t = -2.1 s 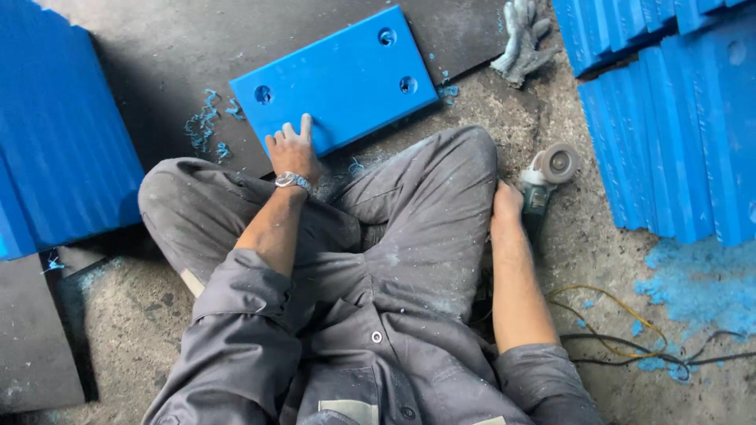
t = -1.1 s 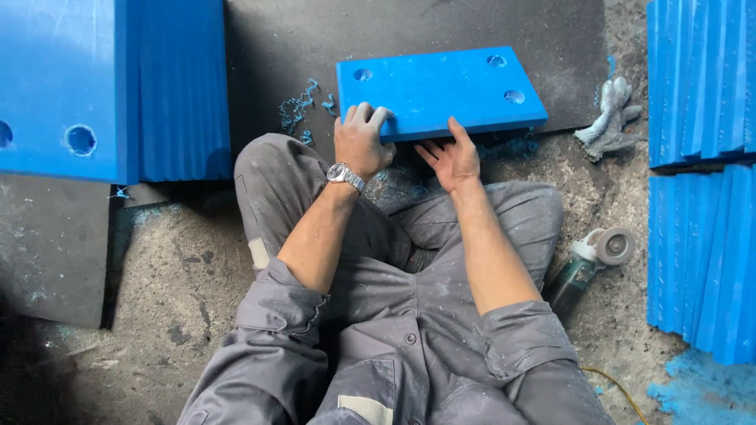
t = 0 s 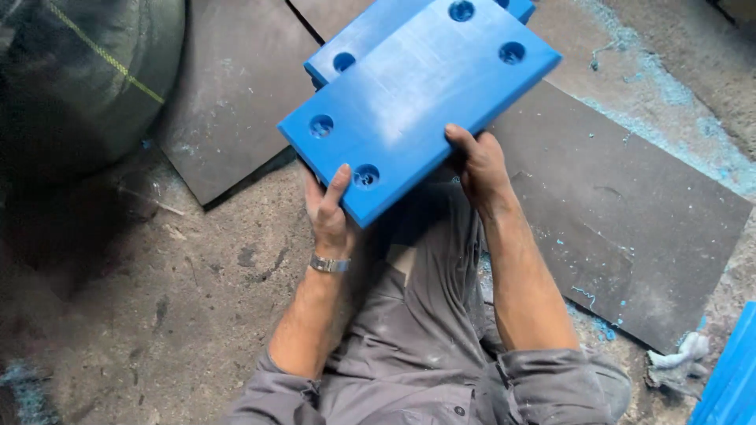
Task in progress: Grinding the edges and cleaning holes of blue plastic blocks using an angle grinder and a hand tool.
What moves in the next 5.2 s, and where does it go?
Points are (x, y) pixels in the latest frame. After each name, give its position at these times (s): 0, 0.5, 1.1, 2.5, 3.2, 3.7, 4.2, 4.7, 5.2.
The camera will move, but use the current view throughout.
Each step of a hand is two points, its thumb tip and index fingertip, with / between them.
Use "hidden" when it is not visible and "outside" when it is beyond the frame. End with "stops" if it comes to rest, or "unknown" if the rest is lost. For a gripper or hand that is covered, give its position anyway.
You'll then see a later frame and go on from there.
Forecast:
blue plastic block with four holes: (419, 100) (372, 47) (388, 33) hidden hidden (564, 120) stops
blue plastic block with four holes: hidden hidden hidden outside outside outside (585, 271) (619, 279) (613, 277)
left hand: (345, 170)/(312, 137) (335, 115)/(284, 108) (346, 116)/(293, 93) outside outside outside (575, 277)/(600, 261) (572, 255)/(624, 253) (565, 259)/(599, 240)
right hand: (455, 123)/(449, 121) (464, 148)/(466, 152) (427, 169)/(429, 172) outside outside outside (630, 323)/(639, 302) outside outside

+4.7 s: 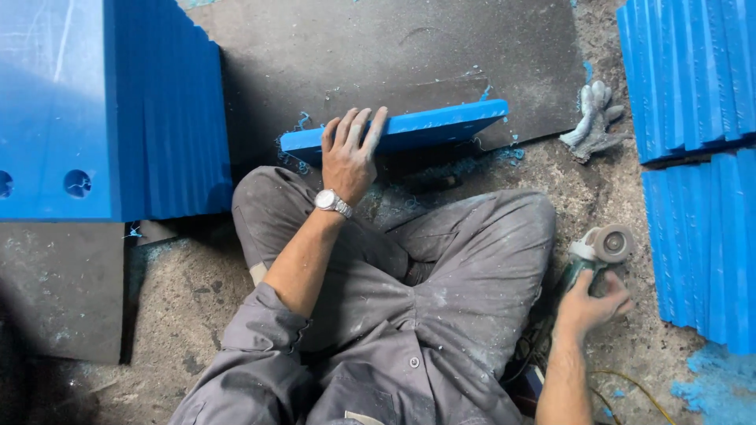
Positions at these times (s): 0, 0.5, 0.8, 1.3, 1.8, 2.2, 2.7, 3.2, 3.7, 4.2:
blue plastic block with four holes: (399, 130) (395, 131) (393, 137) (443, 141) (429, 129) (424, 129) (425, 130) (422, 131) (416, 129) (429, 143)
angle grinder: (585, 267) (585, 268) (585, 265) (627, 232) (567, 181) (568, 166) (560, 163) (552, 159) (489, 165) (476, 176)
left hand: (364, 142)/(382, 106) (366, 150)/(361, 113) (361, 155)/(346, 131) (380, 160)/(398, 124) (360, 170)/(361, 120) (361, 170)/(361, 123) (354, 168)/(362, 126) (352, 170)/(361, 126) (354, 179)/(356, 127) (358, 161)/(348, 137)
right hand: (584, 268)/(610, 275) (553, 271)/(590, 288) (565, 275)/(582, 279) (618, 258)/(615, 227) (539, 200)/(554, 184) (539, 187)/(554, 174) (533, 188)/(546, 173) (528, 185)/(540, 170) (474, 196)/(494, 170) (469, 203)/(486, 179)

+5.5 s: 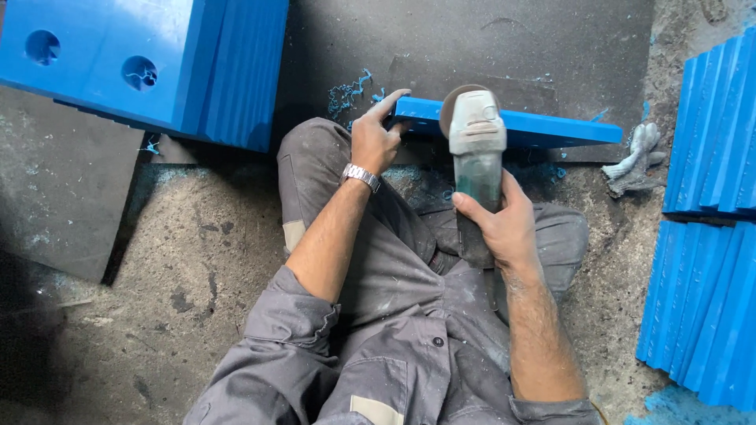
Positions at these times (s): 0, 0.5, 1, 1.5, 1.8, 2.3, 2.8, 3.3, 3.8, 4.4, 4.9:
blue plastic block with four holes: (510, 125) (512, 124) (511, 122) (509, 122) (508, 121) (507, 131) (504, 137) (511, 133) (491, 124) (616, 85) (560, 105)
angle grinder: (477, 169) (451, 163) (448, 160) (443, 161) (477, 168) (441, 178) (625, 206) (662, 280) (632, 291) (638, 292) (625, 254)
left hand: (407, 124)/(403, 86) (403, 127)/(404, 89) (389, 132)/(401, 84) (388, 133)/(401, 85) (388, 132)/(399, 85) (403, 131)/(402, 97) (407, 136)/(407, 102) (467, 138)/(486, 101) (580, 139)/(599, 119) (554, 88)/(565, 48) (477, 94)/(487, 52)
right hand: (456, 198)/(477, 168) (431, 192)/(454, 158) (429, 190)/(453, 153) (426, 190)/(447, 157) (453, 195)/(471, 169) (433, 202)/(437, 178) (615, 210)/(605, 203) (640, 301)/(642, 268) (619, 311)/(612, 279) (615, 310)/(616, 281) (583, 280)/(608, 247)

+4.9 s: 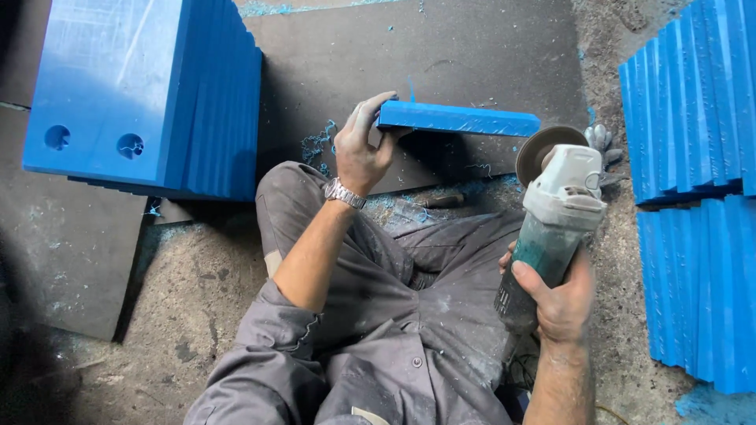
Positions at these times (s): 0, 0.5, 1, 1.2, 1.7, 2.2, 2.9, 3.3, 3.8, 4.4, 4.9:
blue plastic block with four holes: (458, 119) (463, 113) (458, 123) (461, 129) (456, 128) (459, 131) (450, 131) (444, 131) (444, 132) (447, 138) (445, 140)
angle grinder: (549, 234) (551, 217) (564, 205) (565, 202) (516, 205) (516, 206) (472, 203) (498, 213) (482, 222) (473, 238) (440, 243)
left hand: (393, 125)/(385, 90) (403, 122)/(392, 87) (390, 132)/(389, 102) (390, 135)/(388, 106) (389, 135)/(388, 106) (393, 141)/(390, 110) (393, 146)/(390, 113) (397, 145)/(390, 115) (392, 151)/(393, 120) (395, 163)/(396, 135) (397, 162)/(396, 135)
right hand: (517, 265)/(537, 232) (517, 247)/(539, 215) (530, 232)/(553, 205) (532, 231)/(555, 205) (486, 237)/(517, 202) (485, 237)/(515, 202) (443, 239)/(473, 201) (465, 241)/(488, 212) (448, 256)/(474, 222) (443, 274)/(465, 243) (419, 278)/(445, 242)

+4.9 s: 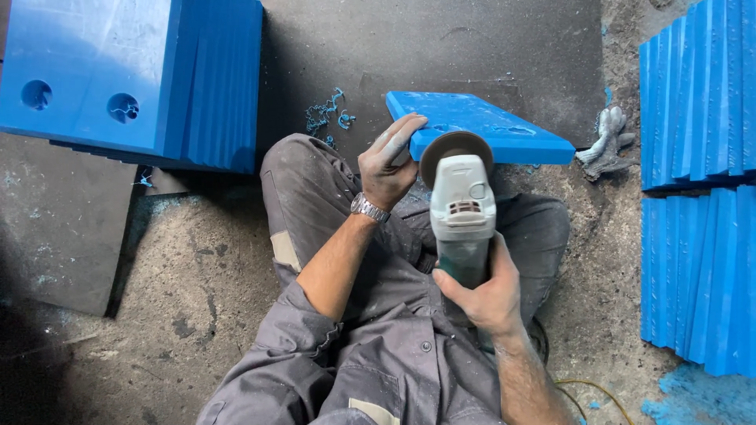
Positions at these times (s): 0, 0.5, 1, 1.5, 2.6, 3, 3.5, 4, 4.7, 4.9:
blue plastic block with four holes: (475, 125) (465, 124) (475, 132) (477, 132) (501, 76) (485, 108) (477, 106) (474, 111) (468, 117) (467, 115)
angle grinder: (463, 236) (588, 248) (463, 272) (507, 262) (617, 280) (585, 258) (563, 200) (572, 186) (556, 179) (505, 179)
left hand: (419, 146)/(422, 117) (404, 152)/(412, 121) (433, 169)/(425, 138) (425, 163)/(426, 135) (515, 91)/(508, 51) (403, 121)/(411, 96) (395, 122)/(399, 93) (389, 131)/(396, 96) stops
right hand: (439, 273)/(467, 235) (552, 273)/(561, 248) (445, 307)/(466, 254) (488, 287)/(499, 255) (611, 286)/(598, 269) (572, 267)/(571, 249) (546, 207)/(554, 196) (554, 191)/(561, 182) (539, 183)/(547, 173) (487, 192)/(508, 173)

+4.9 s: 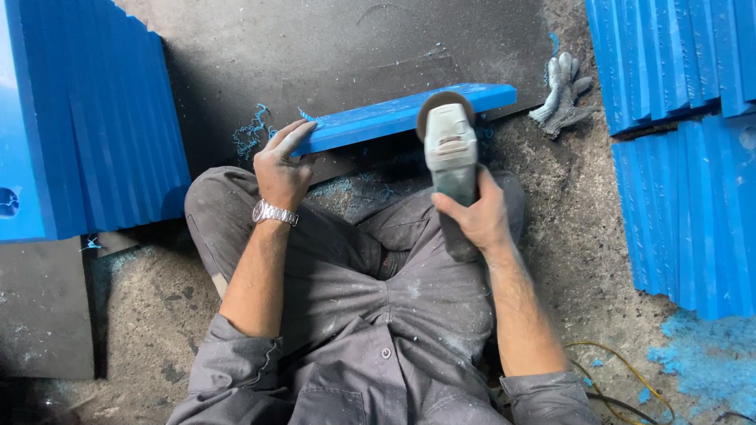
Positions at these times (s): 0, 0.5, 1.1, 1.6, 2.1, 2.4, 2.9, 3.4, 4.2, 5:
angle grinder: (454, 177) (529, 162) (462, 172) (369, 181) (348, 178) (365, 178) (382, 181) (364, 212) (515, 180) (568, 259)
left hand: (318, 153)/(313, 120) (319, 152)/(311, 120) (318, 147)/(296, 116) (303, 145)/(294, 111) (308, 144)/(295, 108) (310, 144)/(296, 109) (310, 149)/(301, 113) (317, 151)/(316, 125) (320, 154)/(317, 131) (454, 97)/(462, 67)
right hand: (436, 197)/(458, 168) (511, 174)/(521, 159) (443, 187)/(457, 167) (354, 208)/(372, 170) (335, 208)/(352, 162) (345, 204)/(366, 167) (363, 206)/(382, 174) (349, 234)/(364, 206) (504, 184)/(506, 174) (567, 264)/(560, 244)

